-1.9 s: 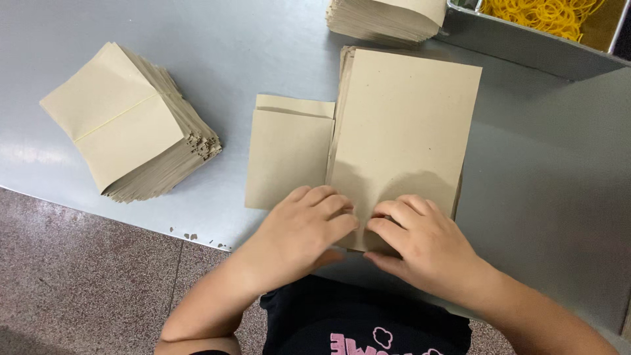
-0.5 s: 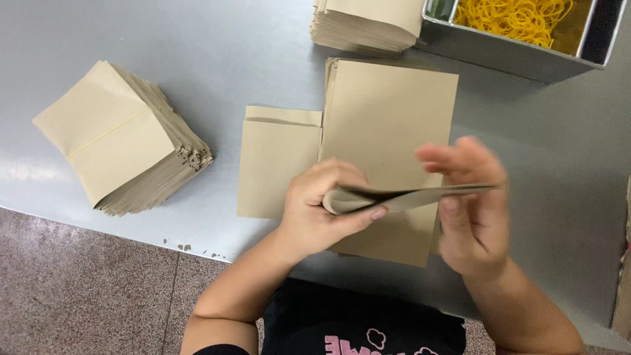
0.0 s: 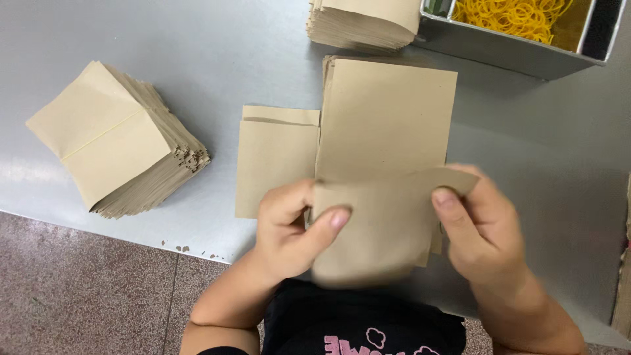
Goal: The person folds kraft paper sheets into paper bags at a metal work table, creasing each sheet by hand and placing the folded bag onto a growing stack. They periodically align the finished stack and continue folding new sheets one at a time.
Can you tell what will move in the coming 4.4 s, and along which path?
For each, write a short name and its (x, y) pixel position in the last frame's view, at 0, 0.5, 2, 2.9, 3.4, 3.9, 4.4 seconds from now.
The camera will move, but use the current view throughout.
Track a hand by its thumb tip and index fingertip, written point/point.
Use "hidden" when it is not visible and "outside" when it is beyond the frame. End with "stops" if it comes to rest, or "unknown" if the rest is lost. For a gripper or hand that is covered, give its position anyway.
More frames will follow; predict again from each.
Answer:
kraft paper sheet: (383, 225) (399, 241) (273, 175) (273, 175) (273, 175) (273, 175) hidden
kraft paper sheet: (386, 153) (386, 153) (351, 177) (400, 193) (392, 221) (405, 233) (297, 188)
left hand: (351, 217)/(343, 216) (344, 267)/(307, 273) (351, 254)/(333, 153) (373, 220)/(349, 167) (352, 217)/(347, 206) (363, 257)/(322, 265) (275, 192)/(260, 151)
right hand: (444, 194)/(434, 172) (435, 174)/(442, 183) (414, 280)/(422, 274) (446, 193)/(459, 181) (451, 198)/(451, 185) (452, 167)/(456, 177) (368, 220)/(387, 188)

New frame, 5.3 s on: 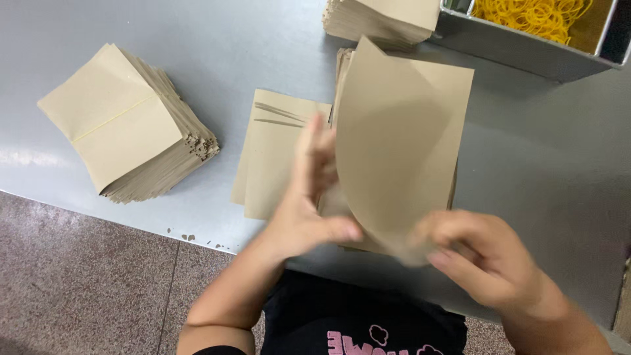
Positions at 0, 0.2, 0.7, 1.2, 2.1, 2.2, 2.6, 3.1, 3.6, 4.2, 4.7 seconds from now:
kraft paper sheet: (380, 158) (412, 191) (411, 189) (393, 267) (285, 179) stops
kraft paper sheet: hidden (399, 152) (399, 152) (399, 152) (399, 152) (399, 152) (399, 152) (397, 152) (409, 215) (414, 194) (393, 279)
left hand: (360, 227)/(325, 120) (380, 232)/(379, 172) (384, 205)/(373, 170) (394, 252)/(378, 252) (256, 172)/(230, 137) (260, 173)/(231, 144) (342, 253)/(348, 224) (349, 245)/(348, 227) (390, 239)/(389, 199) (394, 205)/(376, 165) (397, 255)/(376, 253)
right hand: (427, 248)/(421, 240) (459, 211)/(465, 199) (451, 177)/(440, 168) (423, 204)/(432, 204) (360, 258)/(368, 233) (363, 256)/(370, 234) (363, 257)/(367, 231) (369, 245)/(366, 221) (470, 219)/(523, 172) (454, 195)/(444, 188) (408, 219)/(425, 214)

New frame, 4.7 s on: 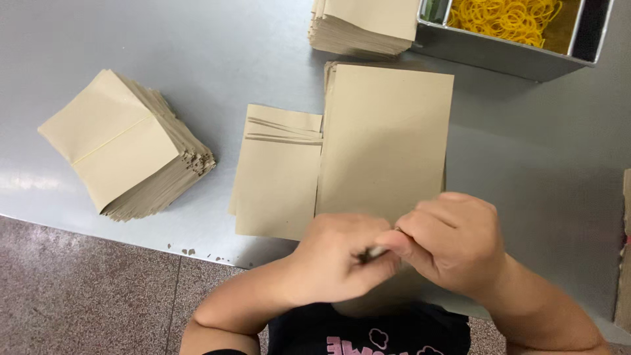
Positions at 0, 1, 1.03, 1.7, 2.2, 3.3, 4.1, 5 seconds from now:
kraft paper sheet: (386, 276) (270, 183) (270, 183) (270, 183) (270, 183) (270, 183) hidden hidden
kraft paper sheet: (385, 163) (385, 163) (385, 163) (375, 156) (401, 190) (342, 242) (278, 169) (273, 171)
kraft paper sheet: hidden hidden hidden hidden (386, 157) (386, 157) (386, 157) (393, 176)
left hand: (390, 253)/(371, 253) (259, 188)/(217, 146) (260, 185)/(220, 145) (361, 241)/(312, 137) (384, 205)/(376, 176) (311, 231)/(310, 218) (269, 222)/(257, 168) (365, 187)/(347, 141)
right hand: (400, 219)/(416, 212) (364, 262)/(370, 230) (365, 263)/(371, 231) (431, 237)/(421, 224) (442, 193)/(429, 168) (386, 218)/(402, 202) (362, 261)/(362, 224) (445, 196)/(478, 157)

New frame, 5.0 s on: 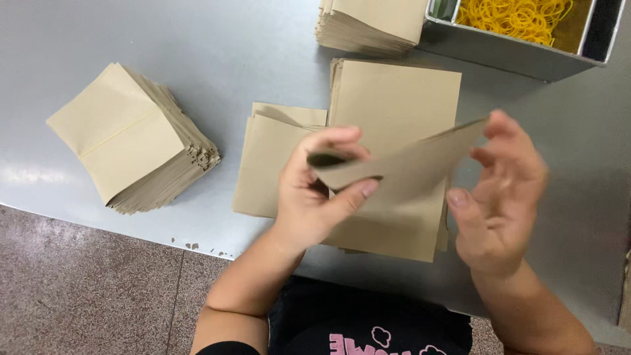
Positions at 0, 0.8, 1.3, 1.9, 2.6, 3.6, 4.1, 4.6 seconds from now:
kraft paper sheet: (399, 173) (401, 257) (345, 226) (277, 176) (277, 176) (277, 176) hidden hidden
kraft paper sheet: (394, 133) (394, 133) (394, 133) (394, 133) (401, 189) (420, 223) (265, 165) (281, 180)
left hand: (371, 184)/(354, 137) (403, 245)/(377, 249) (318, 214)/(316, 203) (274, 175)/(248, 148) (371, 199)/(353, 145) (359, 258)/(332, 261) (234, 172)/(207, 143) (309, 215)/(302, 174)
right hand: (451, 194)/(486, 155) (406, 204)/(427, 201) (375, 223)/(396, 191) (360, 260)/(360, 224) (452, 191)/(472, 169) (471, 162)/(476, 175) (359, 241)/(372, 208) (364, 253)/(367, 232)

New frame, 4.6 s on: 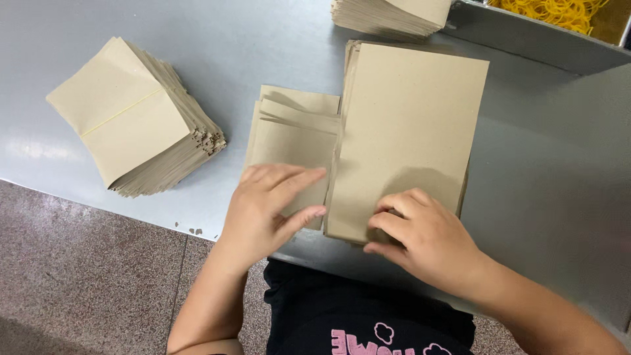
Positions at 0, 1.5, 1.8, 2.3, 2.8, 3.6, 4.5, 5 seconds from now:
kraft paper sheet: (407, 146) (436, 236) (387, 248) (290, 176) (280, 174) (280, 174) hidden hidden
kraft paper sheet: hidden (408, 148) (408, 148) (408, 148) (353, 161) (391, 211) (285, 174) (282, 177)
left hand: (316, 208)/(310, 165) (365, 275)/(325, 275) (351, 252)/(355, 220) (264, 166)/(232, 131) (366, 241)/(358, 146) (371, 205)/(365, 198) (249, 165)/(198, 121) (299, 184)/(280, 140)
right hand: (371, 250)/(375, 228) (499, 172)/(502, 184) (417, 208)/(437, 200) (374, 258)/(388, 237) (446, 242)/(439, 232) (441, 205)/(447, 180) (367, 235)/(382, 193) (367, 252)/(369, 229)

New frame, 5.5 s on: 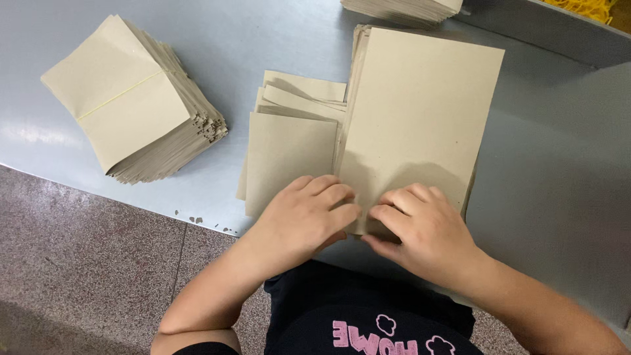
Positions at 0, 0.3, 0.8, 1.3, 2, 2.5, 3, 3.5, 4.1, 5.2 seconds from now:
kraft paper sheet: (420, 136) (419, 136) (388, 132) (433, 181) (390, 231) (462, 219) (276, 165) (289, 166) stops
left hand: (344, 238)/(358, 211) (338, 229)/(344, 216) (373, 233)/(360, 153) (409, 195)/(402, 156) (370, 215)/(370, 212) (353, 262)/(336, 249) (245, 163)/(209, 124) (301, 180)/(294, 152) (315, 184)/(316, 160) (338, 236)/(345, 211)
right hand: (370, 239)/(376, 217) (371, 238)/(375, 217) (410, 241)/(409, 229) (467, 185)/(481, 150) (447, 210)/(461, 194) (491, 190)/(499, 194) (354, 239)/(356, 206) (361, 242)/(361, 210) (363, 236)/(359, 214) (364, 237)/(361, 212)

